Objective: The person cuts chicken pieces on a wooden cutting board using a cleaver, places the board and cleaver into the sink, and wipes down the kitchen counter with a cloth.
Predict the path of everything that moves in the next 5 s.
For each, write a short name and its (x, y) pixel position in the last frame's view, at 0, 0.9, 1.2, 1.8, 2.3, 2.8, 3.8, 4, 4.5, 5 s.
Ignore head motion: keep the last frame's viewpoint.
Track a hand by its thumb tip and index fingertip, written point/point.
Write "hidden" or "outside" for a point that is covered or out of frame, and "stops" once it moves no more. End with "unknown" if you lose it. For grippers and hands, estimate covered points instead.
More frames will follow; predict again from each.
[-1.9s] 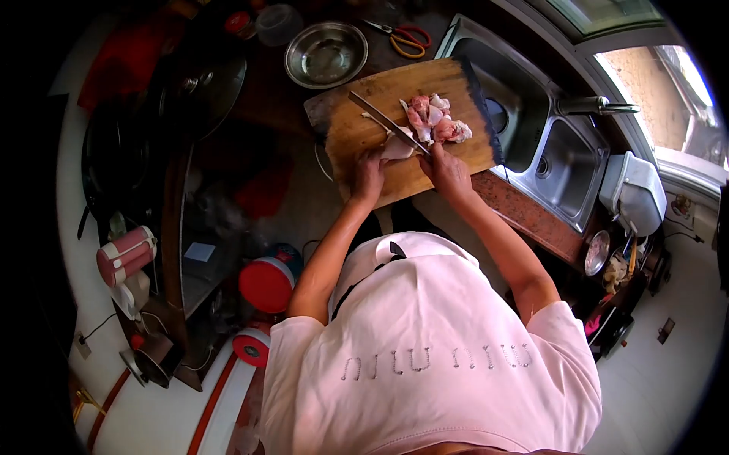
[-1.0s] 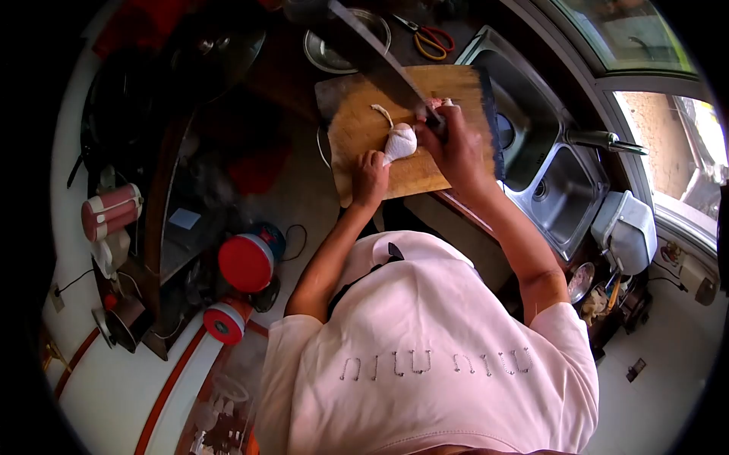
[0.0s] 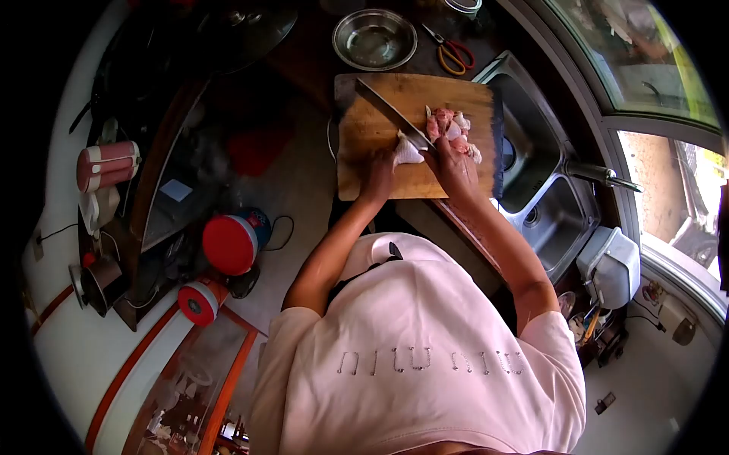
steel cleaver with dark handle: (395, 115) (402, 81) (399, 129) (403, 127) (402, 131) (405, 129) (388, 117) (383, 110) (423, 142) (420, 142)
raw chicken drumstick: (408, 150) (415, 150) (417, 151) (419, 151) (420, 150) (421, 153) (414, 155) (414, 156) (420, 156) (424, 154)
left hand: (393, 163)/(392, 160) (407, 168)/(398, 163) (405, 164)/(398, 160) (407, 168)/(401, 165) (407, 168)/(401, 164) (404, 168)/(401, 165) (402, 169)/(404, 160) (404, 168)/(401, 161) stops
right hand: (427, 149)/(440, 139) (430, 141)/(450, 122) (433, 162)/(444, 151) (435, 160)/(448, 156) (433, 159)/(444, 152) (432, 158)/(443, 147) (413, 147)/(426, 141) (409, 140)/(424, 136) (453, 173)/(460, 170) (461, 176)/(457, 162)

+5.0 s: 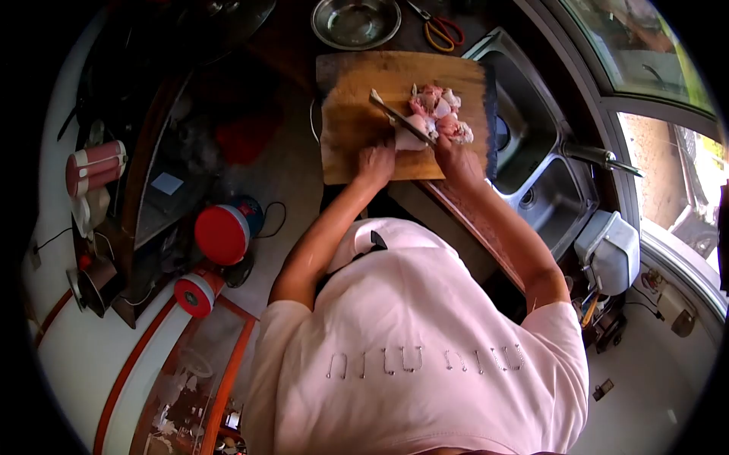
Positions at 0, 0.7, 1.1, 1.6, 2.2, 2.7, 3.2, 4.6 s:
steel cleaver with dark handle: (404, 122) (417, 133) (412, 130) (417, 133) (423, 117) (422, 113) (432, 125) (383, 109)
raw chicken drumstick: (410, 134) (412, 136) (411, 136) (411, 134) (410, 149) (403, 148) (398, 103) (377, 136)
left hand: (394, 148)/(388, 147) (391, 152)/(386, 146) (389, 152)/(388, 149) (389, 149)/(386, 147) (405, 162)/(392, 162) (398, 161)/(386, 171) (392, 117)/(391, 134) (385, 161)/(377, 155)
right hand: (449, 156)/(444, 142) (450, 163)/(456, 161) (448, 162)/(451, 156) (446, 163)/(451, 158) (445, 152)/(452, 149) (443, 148)/(450, 141) (444, 164)/(454, 152) (399, 151)/(413, 144)

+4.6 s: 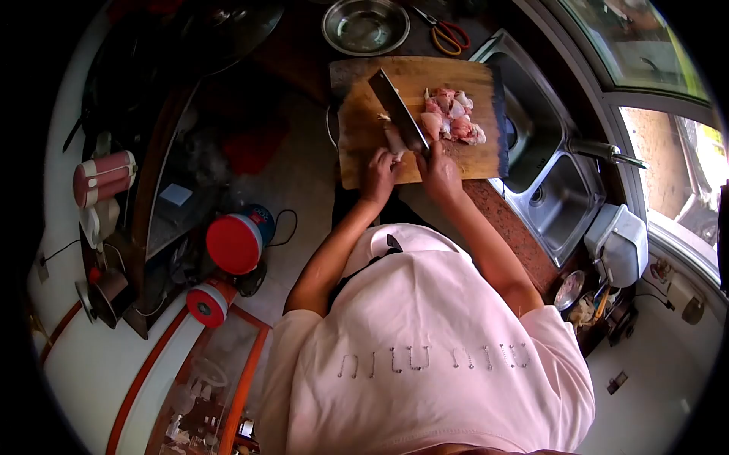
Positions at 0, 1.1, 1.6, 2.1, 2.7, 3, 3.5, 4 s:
steel cleaver with dark handle: (400, 114) (397, 124) (382, 109) (383, 111) (395, 119) (409, 132) (460, 145) (465, 143)
raw chicken drumstick: (394, 140) (402, 139) (398, 130) (401, 132) (398, 139) (380, 138) (404, 129) (399, 101)
left hand: (402, 164)/(394, 158) (405, 167)/(396, 162) (402, 156)/(398, 153) (399, 157)/(398, 155) (397, 164)/(391, 158) (378, 147)/(375, 143) (417, 138)/(415, 119) (419, 97)/(408, 93)
right hand: (417, 154)/(430, 147) (418, 166)/(434, 164) (406, 156)/(420, 151) (409, 151)/(421, 148) (417, 158)/(430, 156) (427, 171)/(440, 170) (464, 189)/(473, 190) (465, 188)/(470, 191)

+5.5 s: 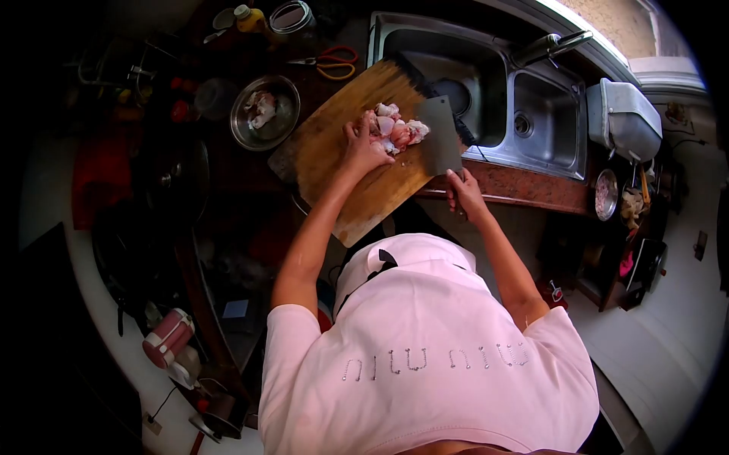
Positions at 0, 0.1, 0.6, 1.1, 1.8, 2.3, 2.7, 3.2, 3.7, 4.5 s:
steel cleaver with dark handle: (441, 136) (434, 131) (403, 133) (310, 110) (450, 159) (462, 181) (464, 180) (473, 181) (466, 176) (392, 137)
pile of chopped chicken pieces: (394, 129) (392, 128) (379, 131) (285, 108) (261, 114) stops
left hand: (393, 160)/(368, 110) (401, 159)/(376, 106) (393, 154)/(374, 112) (298, 129)/(269, 94) (380, 165)/(377, 160) (339, 129)/(336, 131) (321, 137)/(320, 128) (434, 169)/(430, 166) (332, 100)/(327, 100) (319, 191)/(300, 199)
right hand: (450, 171)/(449, 176) (444, 166)/(443, 170) (418, 165)/(420, 168) (328, 138)/(337, 139) (456, 194)/(460, 201) (465, 219)/(467, 224) (465, 217)/(467, 223) (473, 220)/(475, 226) (467, 214)/(470, 220) (419, 185)/(425, 167)

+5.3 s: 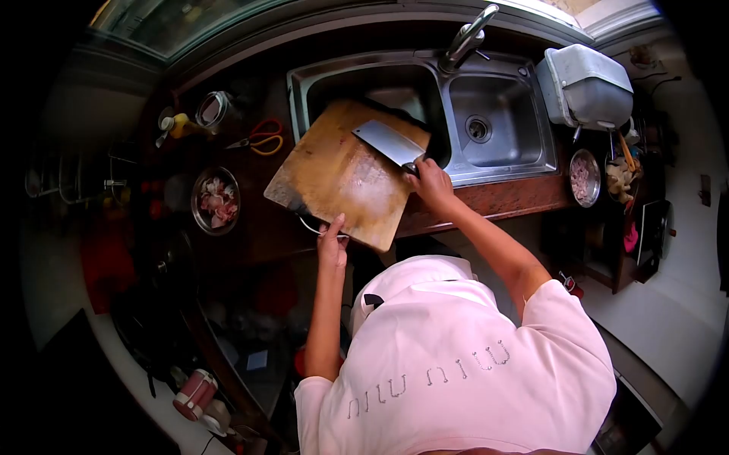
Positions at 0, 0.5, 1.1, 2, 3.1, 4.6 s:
steel cleaver with dark handle: (391, 144) (404, 123) stops
wooden cutting board: (351, 171) (382, 154) (381, 152) (381, 152) (360, 168) (377, 160)
left hand: (342, 218)/(335, 213) (399, 206)/(400, 211) (422, 189)/(426, 196) (424, 79)/(435, 80) (318, 269)/(317, 264) (305, 285)/(307, 280)
right hand: (409, 178)/(418, 169) (415, 149)/(418, 142) (462, 75)/(478, 56) (432, 56)/(436, 72) (348, 158)/(348, 152) (372, 204)/(376, 198)

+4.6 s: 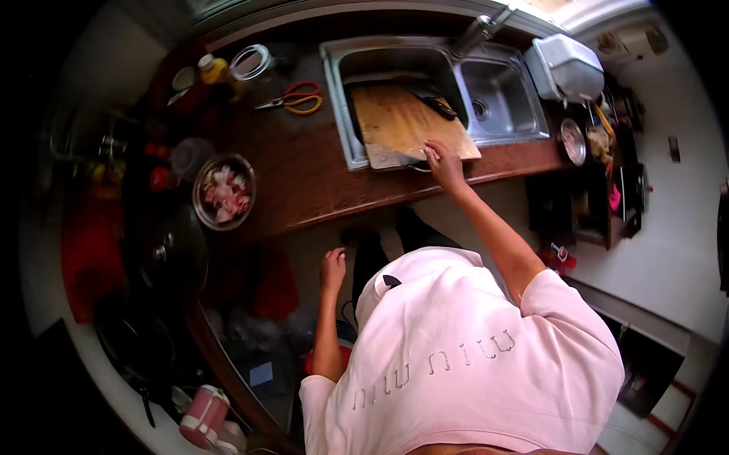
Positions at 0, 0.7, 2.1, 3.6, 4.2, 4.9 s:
pink cloth: (615, 198) (615, 198) (614, 194) (314, 206) (282, 145) (303, 123)
left hand: (342, 254)/(343, 249) (447, 209)/(447, 204) (557, 180)/(554, 179) (413, 279)/(410, 274) (384, 258)/(381, 252) (292, 223)/(297, 223)
right hand: (427, 149)/(428, 145) (536, 197)/(534, 199) (611, 197)/(615, 196) (330, 216)/(309, 211) (297, 153)/(284, 142) (318, 126)/(309, 115)

